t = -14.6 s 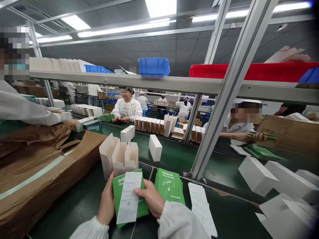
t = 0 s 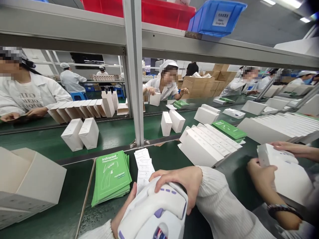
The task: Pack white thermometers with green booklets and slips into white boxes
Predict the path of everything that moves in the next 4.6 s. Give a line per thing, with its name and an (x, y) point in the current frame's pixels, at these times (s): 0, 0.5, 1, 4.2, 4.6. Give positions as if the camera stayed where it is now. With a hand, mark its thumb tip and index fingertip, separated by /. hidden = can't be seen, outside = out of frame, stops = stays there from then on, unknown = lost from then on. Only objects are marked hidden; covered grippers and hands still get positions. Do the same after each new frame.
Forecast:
white thermometer in tray: (155, 212) (162, 204) (186, 193) (218, 211) (207, 198)
white box: (196, 150) (196, 150) (196, 150) (177, 163) hidden
left hand: (137, 182)/(149, 183) (145, 190)/(161, 199) (168, 176)/(179, 182) (187, 168)/(182, 144) unknown
right hand: (194, 216)/(158, 195) (179, 171)/(165, 171) (196, 174)/(188, 174) (231, 197)/(221, 197) (229, 167)/(218, 170)

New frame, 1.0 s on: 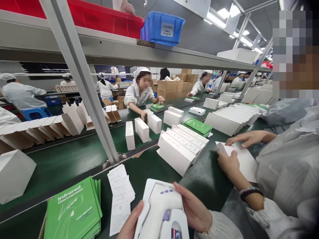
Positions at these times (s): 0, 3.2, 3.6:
white thermometer in tray: (163, 212) (197, 221) (186, 208)
white box: (174, 156) (155, 175) hidden
left hand: (142, 199)/(156, 200) (165, 177)/(158, 151) unknown
right hand: (173, 183)/(165, 186) (206, 198)/(197, 202) (200, 168)/(191, 172)

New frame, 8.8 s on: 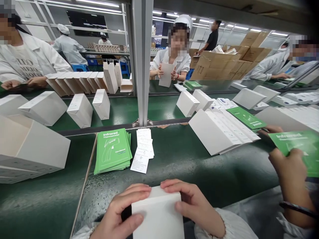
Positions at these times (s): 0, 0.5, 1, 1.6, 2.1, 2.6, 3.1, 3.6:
white box: (157, 214) (159, 215) (140, 170) (104, 103) (84, 100) stops
green booklet: (113, 148) (113, 148) (113, 148) (113, 148) (113, 148) (109, 147) (95, 143) (103, 147)
white paper slip: (140, 159) (140, 159) (140, 159) (140, 159) (140, 159) (140, 159) (142, 154) (154, 153)
left hand: (139, 210)/(150, 194) (145, 208)/(151, 194) (125, 185)/(114, 162) (107, 104)/(98, 99) (104, 131)/(91, 124) (104, 142)/(100, 139) (91, 140)/(90, 139) (100, 141)/(100, 132)
right hand: (174, 203)/(166, 192) (171, 203)/(167, 195) (184, 162)/(184, 143) (173, 162)/(170, 162) (142, 155)/(143, 135) (151, 144)/(148, 133) (153, 137)/(151, 138) (158, 128)/(163, 126)

